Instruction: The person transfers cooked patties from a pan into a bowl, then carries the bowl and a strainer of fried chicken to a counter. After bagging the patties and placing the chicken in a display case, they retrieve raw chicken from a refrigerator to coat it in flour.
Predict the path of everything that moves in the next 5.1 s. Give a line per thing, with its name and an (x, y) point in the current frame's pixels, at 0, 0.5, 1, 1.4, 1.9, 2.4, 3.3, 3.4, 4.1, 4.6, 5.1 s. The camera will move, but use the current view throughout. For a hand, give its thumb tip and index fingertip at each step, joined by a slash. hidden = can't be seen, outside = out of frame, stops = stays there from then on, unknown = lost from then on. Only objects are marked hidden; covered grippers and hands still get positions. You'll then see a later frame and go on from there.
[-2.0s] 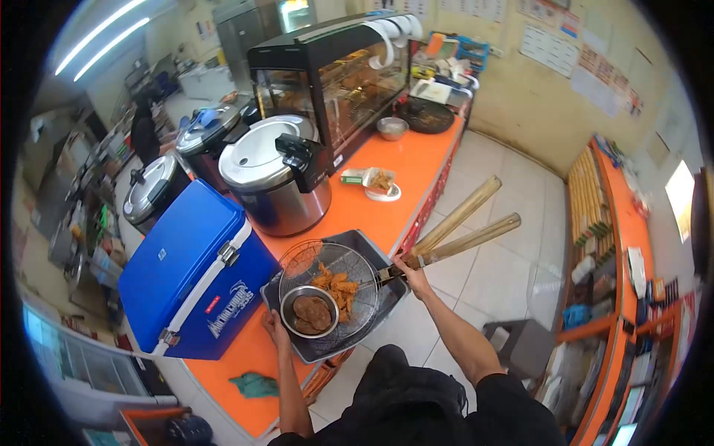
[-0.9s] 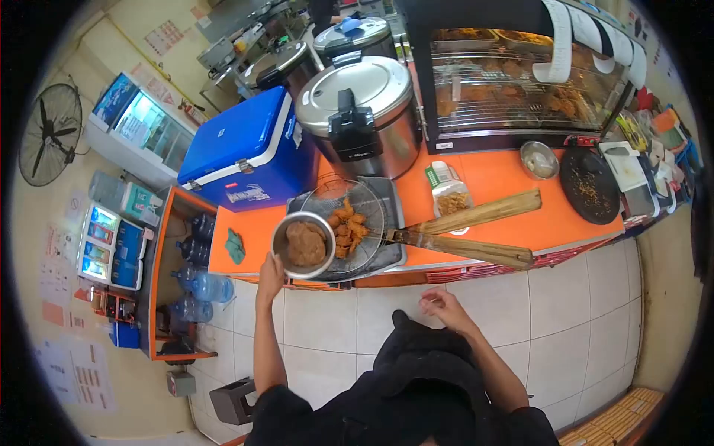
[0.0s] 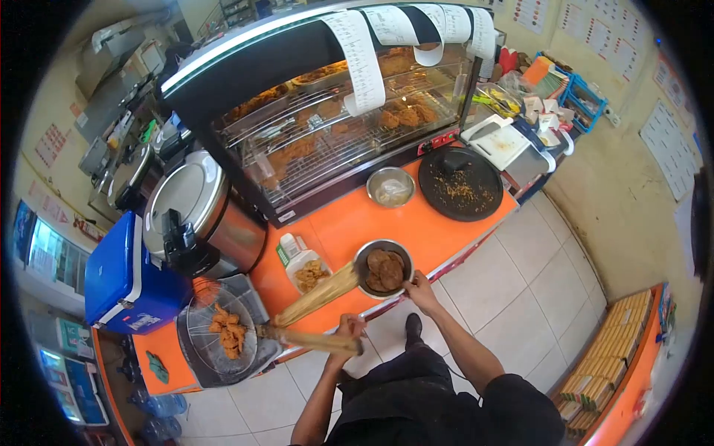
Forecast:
steel bowl of brown patties: (384, 269) (378, 242) stops
blue packet of disposable gloves: hidden hidden outside outside outside outside (483, 142) (470, 209) (397, 405) (414, 353) (432, 279)
left hand: (362, 322)/(358, 319) (373, 318)/(373, 321) (400, 303)/(397, 296) (414, 304)/(410, 301) (407, 297)/(404, 288) (443, 208)/(434, 204) (456, 156)/(470, 122) (441, 200)/(453, 157) (383, 371)/(377, 333) (395, 330)/(392, 296) (379, 308)/(392, 243)
right hand: (403, 282)/(405, 280) (411, 230)/(415, 237) (403, 193)/(400, 180) (426, 217)/(424, 217) (478, 129)/(472, 120) outside (544, 174)/(543, 160) (546, 230)/(531, 222) (458, 406)/(435, 407) (470, 362)/(443, 356) (499, 281)/(482, 280)

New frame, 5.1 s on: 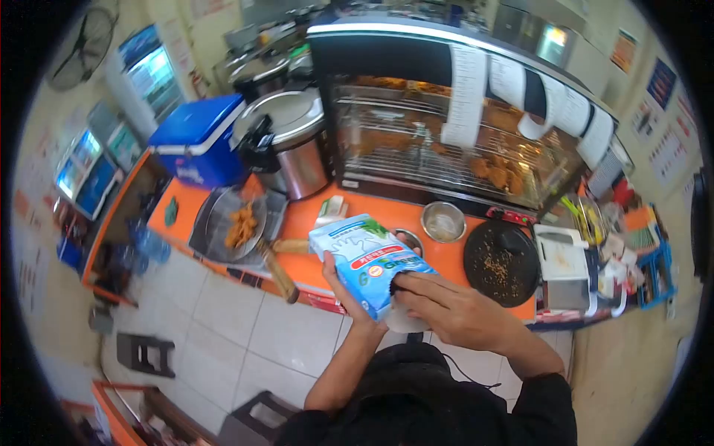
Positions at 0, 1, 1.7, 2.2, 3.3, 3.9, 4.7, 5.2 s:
blue packet of disposable gloves: (370, 263) (439, 225) (446, 213) (460, 213) (590, 121) (581, 74) (566, 73) (566, 73)
clear plastic glove: hidden hidden hidden hidden (643, 194) (594, 241) (528, 302) (461, 339)
left hand: (324, 253)/(375, 226) (427, 216)/(458, 202) (433, 205)/(458, 191) (443, 199)/(471, 186) (568, 74)/(588, 98) (569, 55)/(554, 51) (532, 308)/(529, 282) (445, 329)/(444, 320)
right hand: (421, 316)/(404, 297) (466, 286)/(465, 280) (478, 270)/(476, 253) (492, 261)/(491, 252) (668, 217)/(668, 210) (623, 238)/(620, 243) (541, 283)/(538, 283) (491, 315)/(491, 313)

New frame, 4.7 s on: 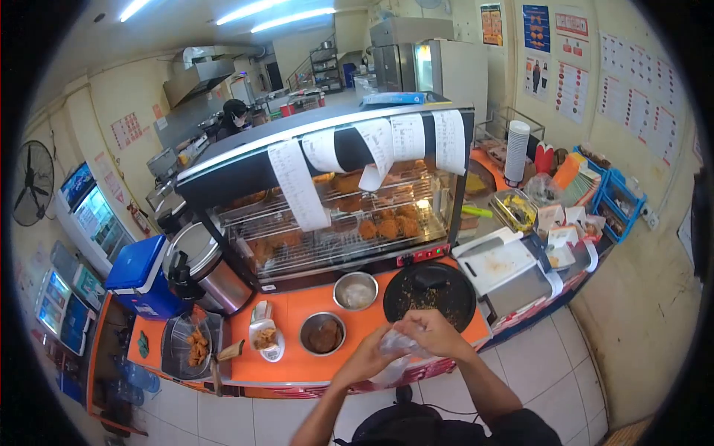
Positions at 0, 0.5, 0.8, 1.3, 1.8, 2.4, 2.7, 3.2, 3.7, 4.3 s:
clear plastic glove: (398, 351) (350, 399) (330, 402) (286, 423) (327, 440) outside outside outside outside outside
left hand: (408, 354)/(402, 331) (332, 394)/(336, 386) (316, 403)/(301, 396) (257, 427)/(271, 421) (322, 425)/(325, 418) (312, 442)/(305, 433) (311, 439)/(315, 436) (305, 437)/(309, 436) (338, 444)/(340, 441) (342, 437)/(332, 433)
right hand: (398, 332)/(401, 331) (366, 374)/(363, 372) (335, 373)/(342, 377) (345, 366)/(340, 365) (329, 408)/(328, 398) (314, 427)/(314, 422) (313, 429)/(317, 428) (334, 416)/(332, 413) outside (331, 420)/(325, 397)

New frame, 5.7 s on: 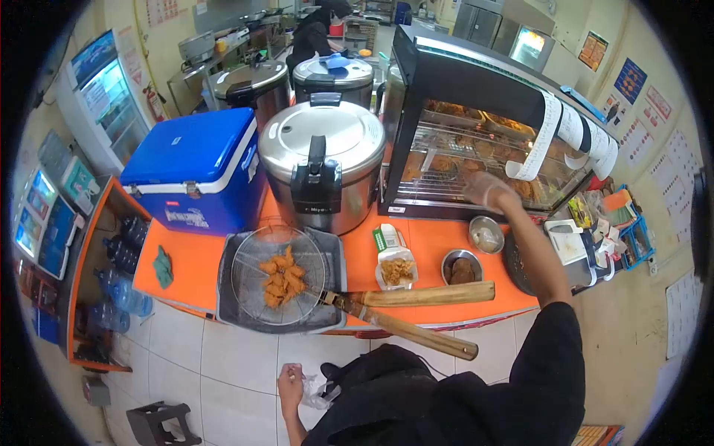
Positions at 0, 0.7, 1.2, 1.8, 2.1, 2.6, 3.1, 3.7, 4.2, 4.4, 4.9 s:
clear plastic glove: (318, 391) (345, 410) (334, 405) (285, 378) (292, 387) hidden hidden hidden hidden hidden hidden
sliding glass display door: (448, 156) (492, 163) hidden hidden hidden (531, 170) stops
handful of fried chicken pieces: (283, 269) (283, 269) (283, 269) (279, 271) (276, 273) (280, 279) (279, 278) (281, 268) (427, 216) (452, 184) (463, 181)
left hand: (298, 365)/(300, 369) (342, 394)/(338, 396) (329, 388)/(325, 391) (272, 352)/(279, 351) (282, 362)/(286, 362) (291, 398)/(293, 398) (299, 398)/(300, 399) (304, 403)/(305, 403) (308, 394)/(308, 395) (308, 384)/(308, 386) (306, 386)/(307, 388)
right hand: (466, 194)/(470, 189) (467, 168)/(469, 173) (432, 211)/(435, 209) (275, 305)/(261, 274) (275, 305)/(257, 284) (286, 301)/(276, 282) (288, 294)/(283, 282) (277, 277)/(274, 269) (417, 197)/(412, 200) (448, 171)/(449, 171) (464, 174)/(469, 175)

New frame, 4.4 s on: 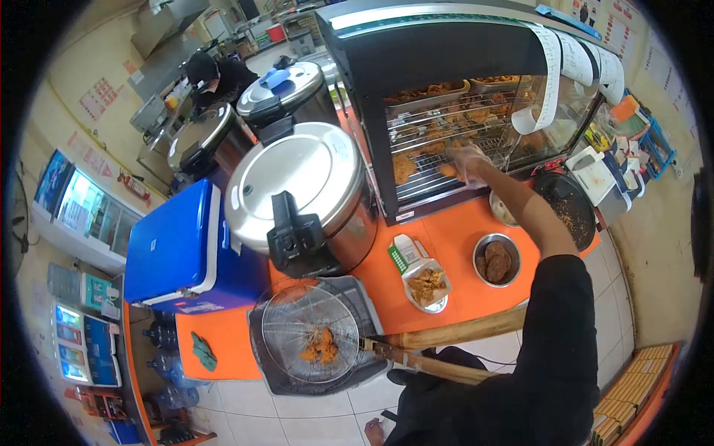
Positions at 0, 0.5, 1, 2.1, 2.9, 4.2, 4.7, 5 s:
handful of fried chicken pieces: (455, 165) (466, 154) (475, 145) stops
handful of fried chicken pieces: (319, 347) (319, 347) (319, 347) (316, 344) (307, 353) (463, 155) stops
left hand: (376, 414)/(377, 414) (375, 416)/(376, 416) (378, 418)/(379, 419) (388, 438)/(390, 438) unknown
right hand: (446, 157)/(448, 155) (465, 150)/(471, 147) (449, 216)/(448, 199) (324, 361)/(318, 349) (319, 363)/(302, 358) (455, 158)/(444, 149) (463, 167)/(451, 151) (462, 185)/(455, 174)

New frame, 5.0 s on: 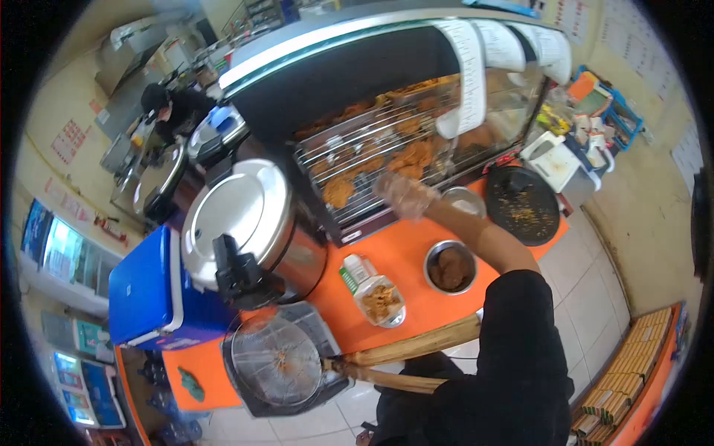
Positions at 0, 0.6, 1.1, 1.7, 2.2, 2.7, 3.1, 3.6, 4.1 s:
gray plastic tub: (283, 359) (283, 359) (283, 359) (283, 359) (286, 359) (271, 374) (208, 434) (163, 426) (127, 357)
pair of wire strainers with wooden handles: (280, 360) (280, 360) (280, 360) (280, 360) (280, 360) (269, 373) (209, 428) (155, 423) (126, 354)
clear plastic glove: hidden hidden hidden hidden (331, 413) (309, 440) outside outside (136, 390)
sliding glass display door: (485, 125) (486, 123) (405, 158) (376, 161) (376, 161) (376, 161) hidden hidden hidden
right hand: (394, 202)/(385, 192) (445, 155)/(450, 148) (369, 201)/(367, 193) (398, 254)/(414, 256) outside/(349, 410) (342, 405)/(348, 396) (208, 439)/(211, 432) (136, 406)/(139, 406) (117, 343)/(120, 343)

